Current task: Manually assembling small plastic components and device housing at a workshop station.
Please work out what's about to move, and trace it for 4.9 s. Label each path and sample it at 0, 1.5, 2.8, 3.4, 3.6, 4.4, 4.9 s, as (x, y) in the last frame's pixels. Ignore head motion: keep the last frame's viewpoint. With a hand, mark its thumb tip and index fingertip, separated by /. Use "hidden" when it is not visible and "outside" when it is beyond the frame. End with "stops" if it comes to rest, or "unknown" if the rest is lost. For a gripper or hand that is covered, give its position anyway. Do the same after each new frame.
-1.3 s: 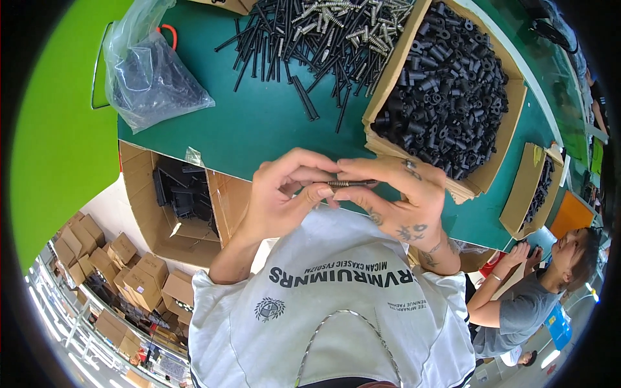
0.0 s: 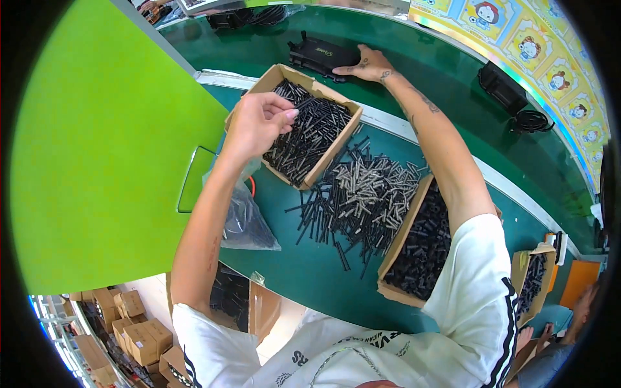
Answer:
black HME plastic housing: (325, 56) (458, 325) (443, 335) (448, 327) stops
black plastic T-connector: hidden hidden hidden hidden hidden (531, 292) (462, 300)
left hand: (294, 111)/(292, 111) (426, 367)/(454, 312) (409, 337)/(417, 325) (442, 279)/(453, 276) (450, 277)/(461, 266) (445, 269)/(449, 265) (451, 292)/(461, 279)
right hand: (336, 72)/(358, 50) (439, 374)/(432, 324) (460, 339)/(468, 320) (480, 312)/(494, 307) (523, 295)/(527, 293) (528, 292)/(532, 289) (460, 306)/(473, 296)

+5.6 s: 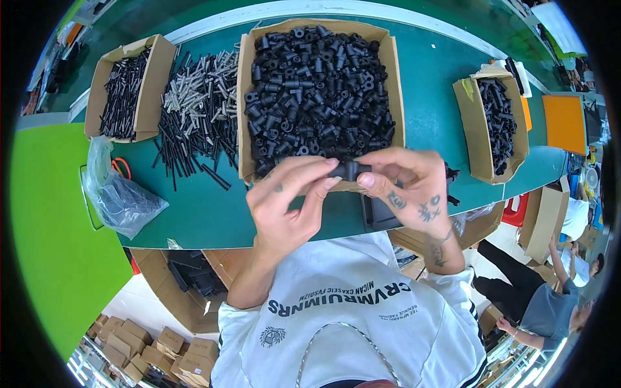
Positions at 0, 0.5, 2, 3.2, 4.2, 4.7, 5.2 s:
black HME plastic housing: (382, 210) (382, 210) (382, 210) (425, 191) (422, 190) (382, 183) outside
black plastic T-connector: (351, 171) (309, 159) (419, 280) (454, 204) (452, 197) (485, 204) hidden
short black plastic sleeve: (337, 171) (294, 168) (422, 287) (452, 213) (449, 208) (481, 222) hidden
short black plastic sleeve: hidden (325, 112) (415, 270) (455, 190) (452, 184) (490, 181) hidden
left hand: (330, 176)/(331, 161) (298, 180)/(288, 160) (409, 270)/(405, 243) (390, 223)/(426, 186) (390, 222)/(424, 185) (375, 280)/(391, 278) (283, 213)/(278, 204)
right hand: (358, 180)/(359, 164) (326, 116)/(326, 103) (423, 291)/(420, 263) (459, 223)/(459, 197) (451, 225)/(464, 176) (465, 233)/(494, 166) outside

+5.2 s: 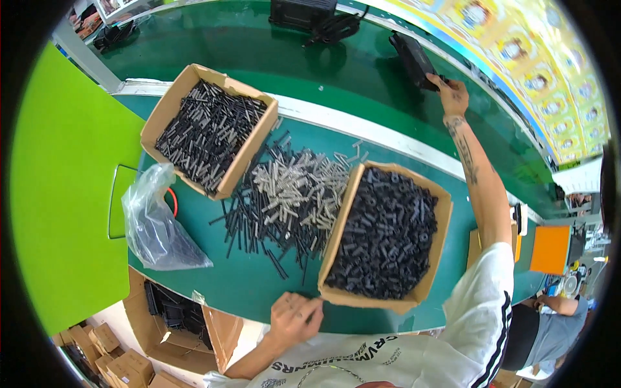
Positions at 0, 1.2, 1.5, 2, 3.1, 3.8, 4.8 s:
black plastic T-connector: hidden hidden hidden (506, 257) (406, 307) (367, 305) (375, 303)
short black plastic sleeve: hidden hidden hidden hidden (393, 304) (348, 302) (360, 302)
left hand: (317, 305)/(319, 300) (354, 307)/(370, 303) (380, 262)/(396, 246) (383, 267)/(393, 260) (381, 312)/(382, 303) (351, 307)/(347, 297) (355, 307)/(354, 293)
right hand: (429, 76)/(444, 81) (506, 224)/(507, 219) (486, 253)/(488, 246) (505, 253)/(507, 255) (408, 304)/(404, 300) (383, 266)/(388, 249) (383, 308)/(390, 304)

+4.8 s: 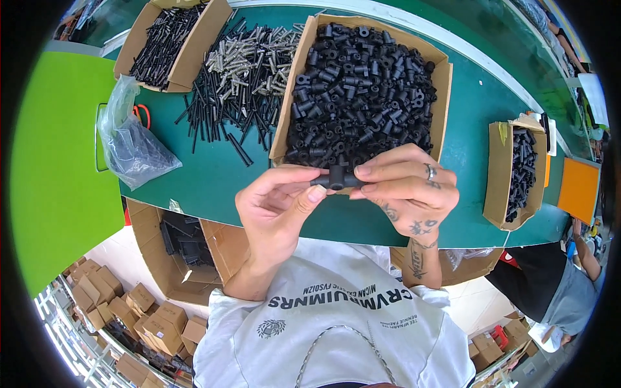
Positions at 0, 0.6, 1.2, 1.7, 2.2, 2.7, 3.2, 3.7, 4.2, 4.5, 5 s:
black HME plastic housing: hidden hidden hidden hidden hidden outside (529, 54) (412, 234) (376, 222) stops
black plastic T-connector: (337, 178) (358, 198) (367, 229) (368, 237) (452, 83) stops
short black plastic sleeve: (321, 180) (347, 204) (361, 242) (364, 249) (452, 90) stops
short black plastic sleeve: (354, 178) (370, 189) (369, 213) (373, 221) (452, 75) stops
left hand: (318, 190)/(314, 169) (340, 211)/(336, 201) (345, 201)/(354, 211) (360, 199)/(370, 215) (347, 214)/(347, 220) (315, 199)/(312, 207) (333, 222)/(327, 224) (376, 260)/(412, 237) (382, 209)/(397, 189) (376, 156)/(382, 138) (372, 178)/(370, 175)
right hand: (360, 195)/(364, 185) (349, 231)/(385, 175) (342, 259)/(380, 206) (366, 250)/(385, 211) (447, 100)/(450, 66) outside (552, 93)/(555, 74) (432, 264)/(438, 238) (514, 149)/(517, 141) (512, 153)/(514, 143) (405, 221)/(420, 203)

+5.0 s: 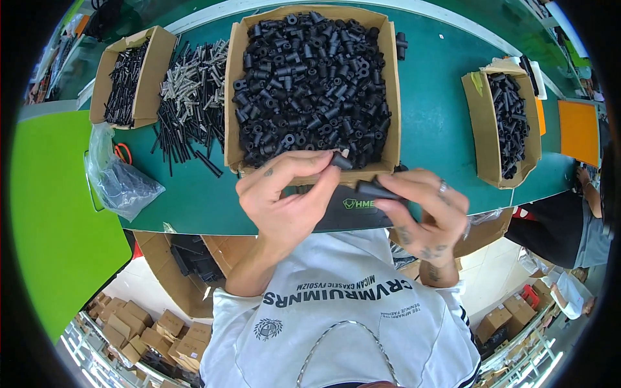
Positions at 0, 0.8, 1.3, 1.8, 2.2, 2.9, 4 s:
black HME plastic housing: (351, 208) (351, 208) (351, 208) (351, 208) (351, 208) (351, 208) (365, 206)
black plastic T-connector: (375, 189) (362, 178) (326, 185) (307, 175) (317, 180) (354, 204) (420, 215)
short black plastic sleeve: (341, 161) (344, 177) (310, 190) (290, 180) (302, 184) (345, 213) (416, 226)
short black plastic sleeve: hidden hidden hidden (339, 111) (339, 170) (364, 185) (425, 201)
left hand: (331, 163)/(324, 159) (334, 183)/(325, 178) (317, 195)/(304, 178) (294, 187)/(284, 167) (304, 194)/(300, 175) (341, 217)/(335, 210) (367, 236)/(382, 197)
right hand: (376, 200)/(384, 178) (367, 186)/(375, 171) (350, 194)/(338, 180) (352, 119)/(340, 104) (340, 187)/(353, 173) (338, 239)/(370, 173) (414, 241)/(422, 211)

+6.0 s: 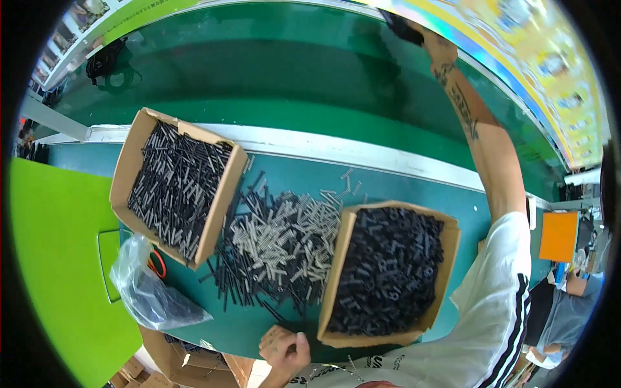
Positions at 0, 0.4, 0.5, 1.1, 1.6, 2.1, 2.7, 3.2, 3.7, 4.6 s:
black plastic T-connector: hidden hidden hidden hidden hidden (521, 329) (454, 366) (434, 372) (393, 380) (374, 377)
short black plastic sleeve: hidden hidden hidden hidden hidden hidden hidden (375, 360) (384, 380) (363, 376)
left hand: (316, 325)/(309, 330) (313, 312)/(309, 319) (317, 302)/(313, 310) (312, 334)/(308, 339) (299, 320)/(310, 313) (303, 312)/(311, 308) (361, 338)/(374, 337) (372, 358)/(375, 361) (380, 377)/(389, 377) (363, 374)/(365, 373)

